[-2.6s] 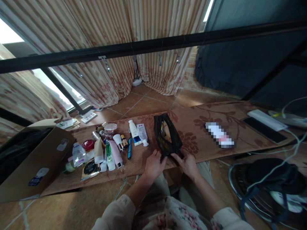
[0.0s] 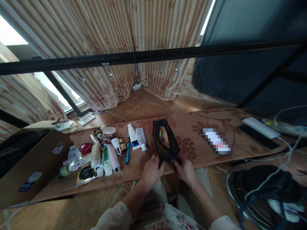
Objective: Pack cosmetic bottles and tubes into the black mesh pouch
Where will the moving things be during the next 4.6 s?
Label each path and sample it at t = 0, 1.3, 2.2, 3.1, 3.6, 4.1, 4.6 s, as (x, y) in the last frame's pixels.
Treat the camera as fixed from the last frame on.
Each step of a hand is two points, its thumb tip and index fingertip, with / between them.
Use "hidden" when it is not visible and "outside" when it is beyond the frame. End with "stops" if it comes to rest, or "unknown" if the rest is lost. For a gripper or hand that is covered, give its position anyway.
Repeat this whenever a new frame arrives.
left hand: (163, 163)/(161, 161) (162, 162)/(161, 160) (161, 164)/(161, 161) (163, 170)/(162, 164) (164, 169)/(162, 164) (160, 169)/(161, 162) (159, 167)/(161, 162)

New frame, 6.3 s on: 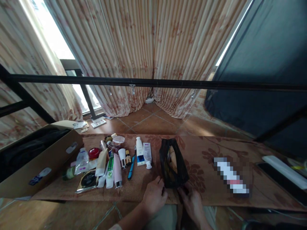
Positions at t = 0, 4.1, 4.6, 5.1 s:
left hand: (163, 191)/(166, 188) (162, 193)/(163, 169) stops

